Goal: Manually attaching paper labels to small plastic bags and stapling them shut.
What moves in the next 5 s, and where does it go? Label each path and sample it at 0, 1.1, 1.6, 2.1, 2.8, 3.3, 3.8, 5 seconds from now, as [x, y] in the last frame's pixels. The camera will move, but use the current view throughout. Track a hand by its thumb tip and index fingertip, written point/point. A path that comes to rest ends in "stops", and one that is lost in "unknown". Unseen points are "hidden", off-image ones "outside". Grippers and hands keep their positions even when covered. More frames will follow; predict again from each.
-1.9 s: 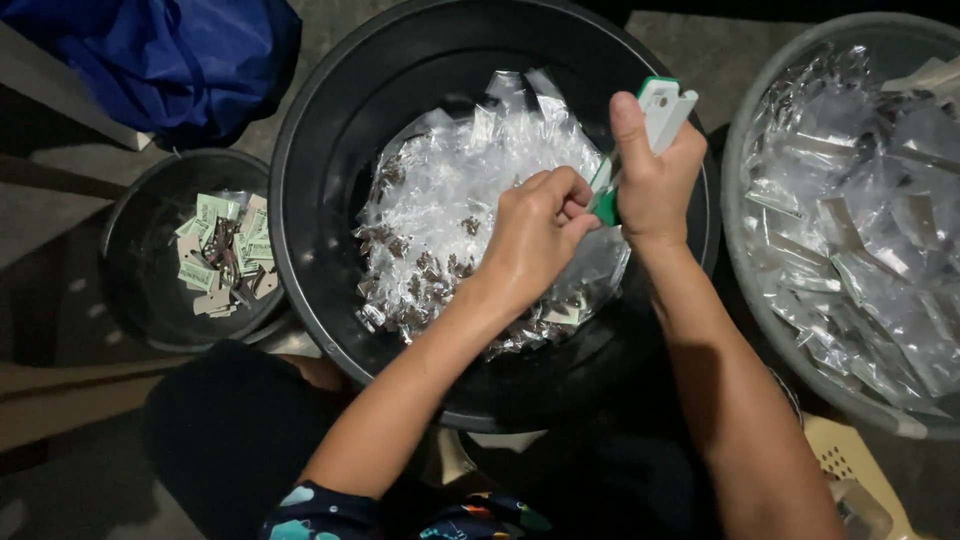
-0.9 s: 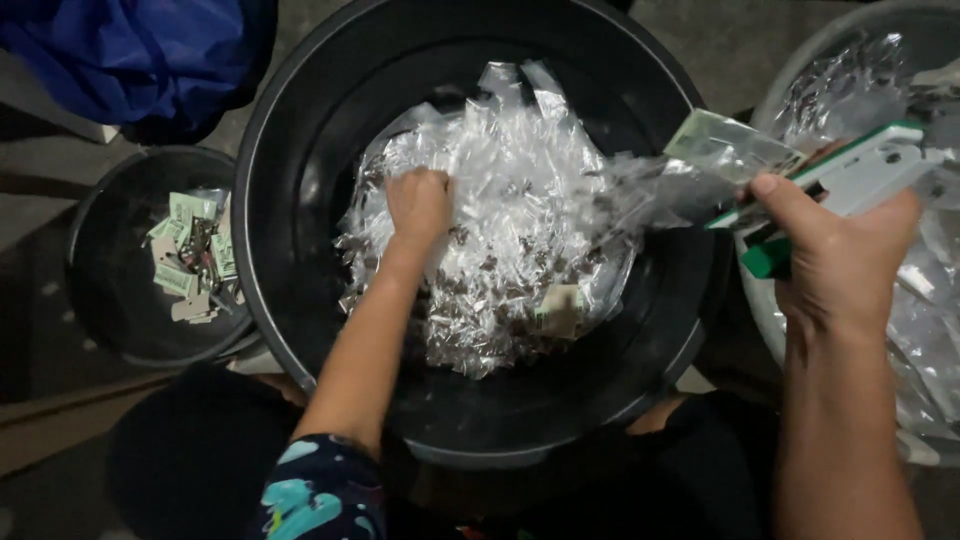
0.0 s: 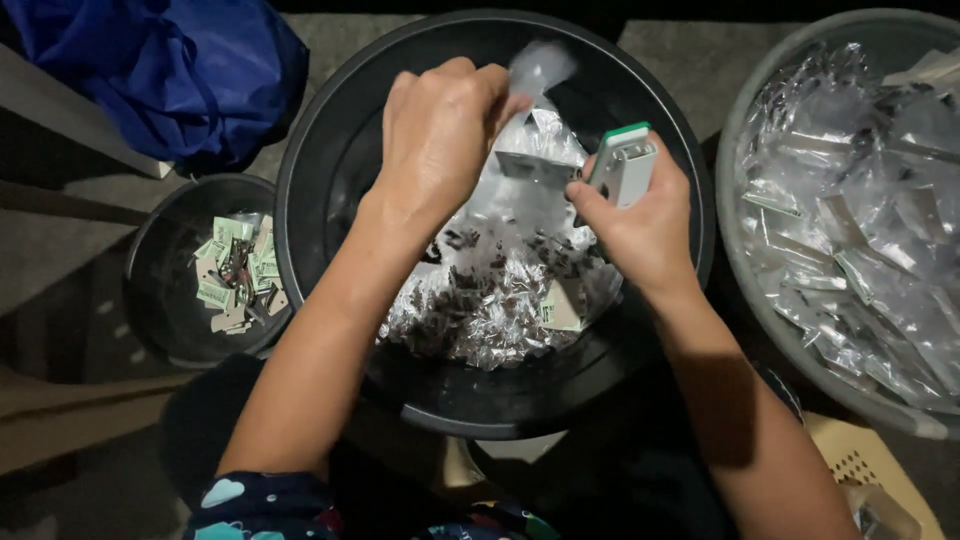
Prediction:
green and white stapler: [624, 168] [672, 144] [685, 155] [677, 164] [675, 123] [684, 126] [674, 148] [650, 170]
clear bags with paper label: [533, 192] [557, 175] [572, 210] [567, 208] [591, 241] [595, 229] [576, 223] [565, 208]
small clear plastic bag: [525, 105] [587, 131] [599, 158] [578, 205] [591, 246] [595, 234] [575, 231] [565, 216]
left hand: [525, 93]/[477, 123] [583, 150]/[536, 82] [621, 182]/[590, 44] [582, 210]/[599, 171] [586, 209]/[588, 193] [586, 203]/[577, 197] [543, 188]/[535, 178] [546, 180]/[513, 159]
right hand: [575, 185]/[599, 168] [595, 157]/[626, 135] [609, 171]/[647, 153] [600, 178]/[643, 149] [649, 86]/[656, 136] [655, 93]/[665, 137] [720, 82]/[695, 108] [599, 186]/[625, 170]

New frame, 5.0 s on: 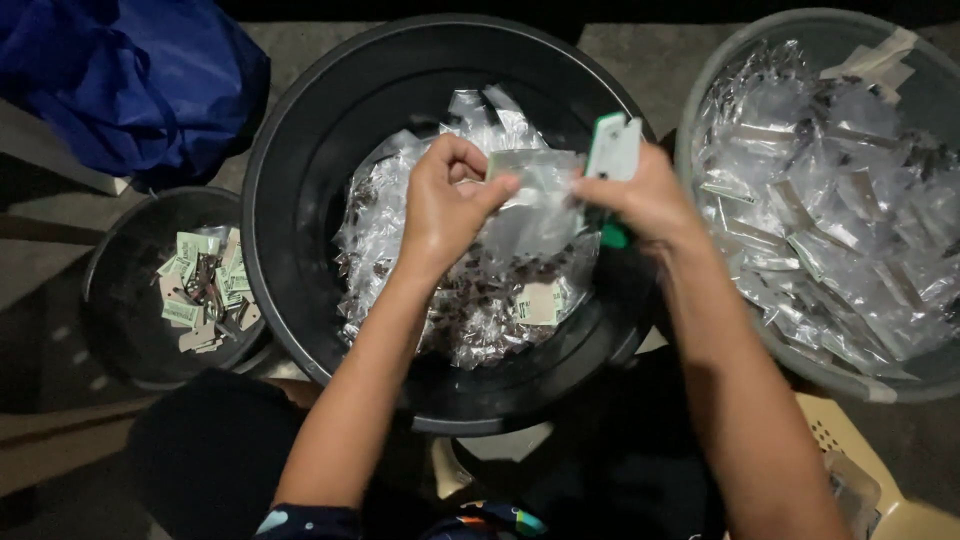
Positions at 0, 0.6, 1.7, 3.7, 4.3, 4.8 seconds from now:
green and white stapler: [610, 162] [582, 176] [619, 176] [825, 209] [608, 174] [736, 152]
clear bags with paper label: [533, 202] [539, 207] [552, 236] hidden hidden hidden
small clear plastic bag: [533, 210] [539, 211] [552, 239] hidden hidden hidden
green paper label: hidden hidden hidden [552, 300] [564, 174] [666, 137]
left hand: [512, 175]/[479, 157] [561, 235]/[488, 133] [543, 218]/[544, 206] [537, 284]/[545, 271] [563, 178]/[553, 177] [522, 162]/[499, 165]
right hand: [563, 179]/[587, 163] [556, 199]/[575, 174] [576, 206]/[603, 186] [806, 167]/[825, 152] [559, 207]/[594, 167] [686, 147]/[733, 148]

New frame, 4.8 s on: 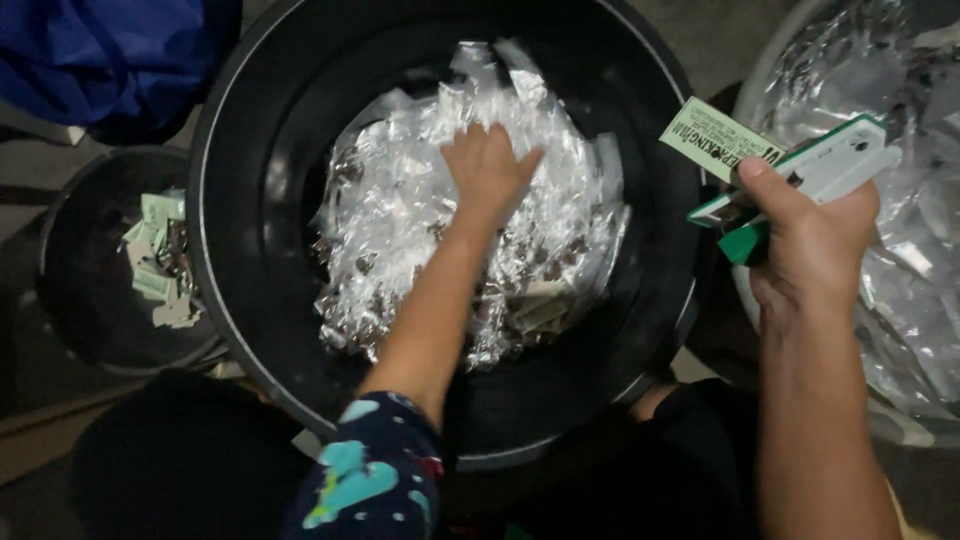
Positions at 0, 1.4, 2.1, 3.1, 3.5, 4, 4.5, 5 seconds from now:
green and white stapler: [810, 174] [724, 208] [733, 152] [688, 209] [948, 220] [857, 191] [736, 149] [768, 190]
green paper label: [720, 143] [549, 202] [552, 197] [591, 229] [809, 170] [720, 166] [673, 186] [606, 214]
small clear plastic bag: hidden [551, 283] [552, 266] [589, 267] [733, 176] [693, 205] [648, 234] [586, 275]
small clear plastic bag: hidden hidden hidden hidden [590, 153] [593, 126] [630, 150] [601, 258]
left hand: [535, 145]/[507, 146] [621, 234]/[639, 162] [560, 213]/[549, 170] [620, 267]/[574, 192] [588, 154]/[576, 120] [594, 129]/[568, 123] [627, 204]/[586, 168] [593, 218]/[626, 219]
right hand: [745, 161]/[805, 166] [631, 220]/[679, 181] [761, 113]/[738, 112] [622, 236]/[657, 201] [850, 184]/[928, 182] [766, 186]/[821, 159] [661, 157]/[705, 137] [652, 207]/[709, 181]

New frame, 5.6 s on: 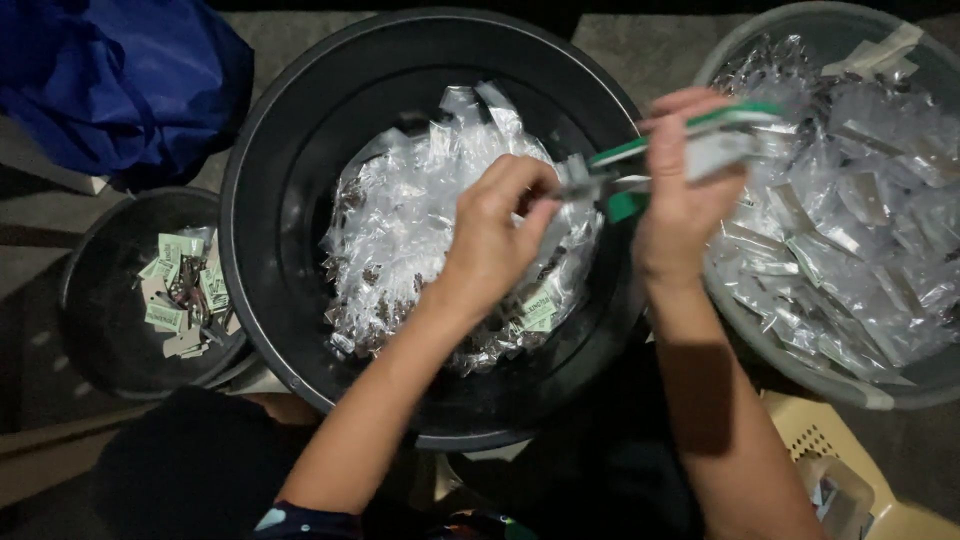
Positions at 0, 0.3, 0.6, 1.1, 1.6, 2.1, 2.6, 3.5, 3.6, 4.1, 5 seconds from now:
green and white stapler: [693, 153] [631, 141] [673, 169] [774, 177] [719, 166] [617, 140] [655, 152] [638, 120] [632, 125] [618, 133] [623, 134]
green paper label: [562, 186] [565, 221] [564, 207] [671, 180] [621, 163] [518, 142] [552, 162] [553, 196] [551, 201] [534, 197] [532, 200]
small clear plastic bag: [562, 233] [570, 264] [556, 249] [622, 178] [599, 196] [576, 205] [542, 219] [559, 242] [557, 247] [534, 244] [546, 242]
small clear plastic bag: [566, 228] [570, 264] [556, 249] [616, 169] [599, 196] [576, 205] [542, 219] [559, 242] [557, 247] [534, 244] [546, 242]
small clear plastic bag: hidden hidden hidden [473, 129] [472, 139] [539, 152] [552, 188] [559, 242] [557, 247] [534, 240] [546, 237]
left hand: [557, 201]/[554, 193] [577, 226]/[572, 217] [549, 219]/[553, 200] [490, 108]/[454, 105] [465, 119]/[461, 129] [542, 204]/[522, 202] [574, 164]/[573, 101] [566, 206]/[560, 186] [567, 213]/[556, 189] [537, 208]/[524, 202] [542, 210]/[523, 210]
right hand: [660, 117]/[657, 122] [605, 114]/[615, 153] [623, 189]/[629, 176] [707, 182]/[751, 166] [655, 175]/[687, 156] [558, 162]/[585, 144] [587, 169]/[612, 149] [614, 91]/[622, 136] [607, 89]/[620, 141] [602, 98]/[610, 148] [616, 94]/[612, 139]

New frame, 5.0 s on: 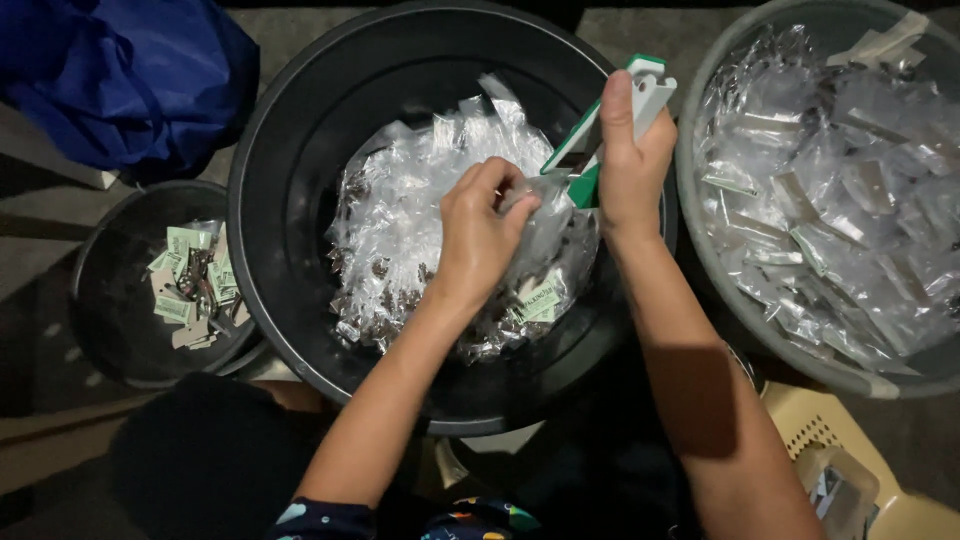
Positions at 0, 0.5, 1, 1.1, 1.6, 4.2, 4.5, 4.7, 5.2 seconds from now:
green and white stapler: [622, 123] [594, 126] [596, 164] [595, 167] [565, 177] hidden hidden [731, 163] [703, 124]
green paper label: [533, 191] [536, 204] [513, 173] [521, 169] [509, 169] hidden hidden hidden hidden
small clear plastic bag: [547, 233] [554, 244] [516, 221] [518, 221] [525, 218] hidden hidden hidden hidden
small clear plastic bag: [547, 233] [554, 244] [516, 221] [518, 221] [525, 218] hidden hidden hidden hidden
small clear plastic bag: [547, 228] [554, 244] [516, 217] [518, 216] [524, 214] hidden hidden hidden hidden
green paper label: hidden hidden hidden hidden hidden [548, 293] [547, 297] [547, 247] [620, 119]
left hand: [542, 201]/[524, 201] [557, 213]/[535, 207] [509, 185]/[476, 165] [511, 179]/[477, 155] [548, 233]/[480, 153] [532, 285]/[537, 280] [533, 292]/[543, 277] [550, 251]/[528, 221] [475, 143]/[457, 183]
right hand: [615, 82]/[612, 128] [566, 96]/[587, 144] [546, 176]/[577, 163] [543, 186]/[570, 169] [535, 203]/[555, 176] unknown

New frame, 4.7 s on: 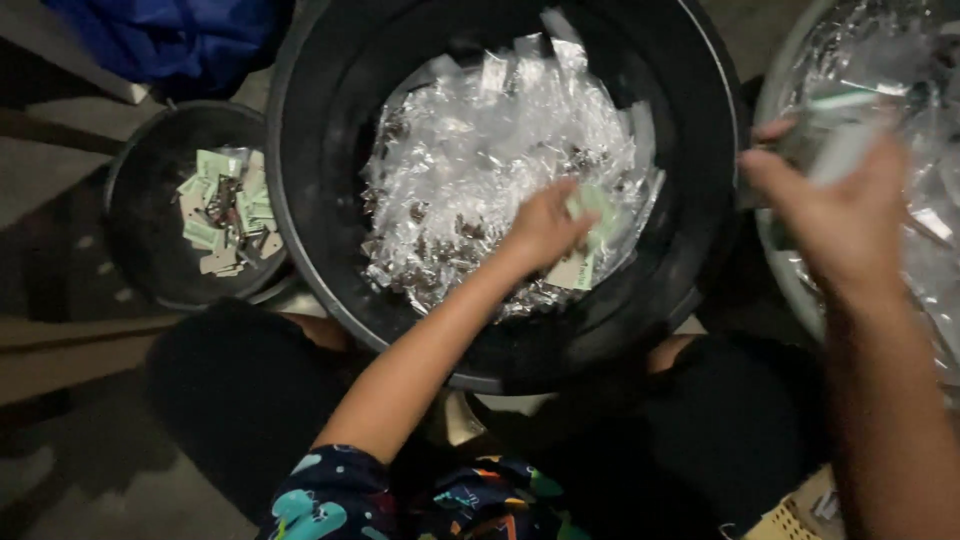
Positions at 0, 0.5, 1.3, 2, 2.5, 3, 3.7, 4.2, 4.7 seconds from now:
green and white stapler: [833, 138] [812, 87] [652, 100] [757, 99] [791, 77] [701, 87] [800, 69] [743, 92] [655, 98]
green paper label: [591, 213] [709, 73] [573, 125] [613, 134] [606, 143] [612, 154] [693, 66] [642, 99] [578, 116]
small clear plastic bag: hidden [505, 103] [554, 98] [613, 175] [613, 194] [613, 208] [645, 126] [618, 147] [579, 168]
small clear plastic bag: hidden hidden hidden hidden hidden hidden hidden [450, 123] [505, 39]
left hand: [594, 218]/[573, 183] [529, 88]/[502, 132] [552, 77]/[542, 88] [624, 149]/[658, 125] [597, 161]/[591, 154] [620, 170]/[608, 155] [507, 87]/[480, 90] [446, 125]/[442, 123] [488, 16]/[470, 28]
right hand: [748, 156]/[772, 130] [727, 91]/[774, 73] [608, 120]/[638, 93] [656, 120]/[693, 106] [776, 36]/[767, 50] [699, 34]/[689, 80] [714, 74]/[768, 57] [673, 102]/[725, 75] [606, 117]/[642, 96]

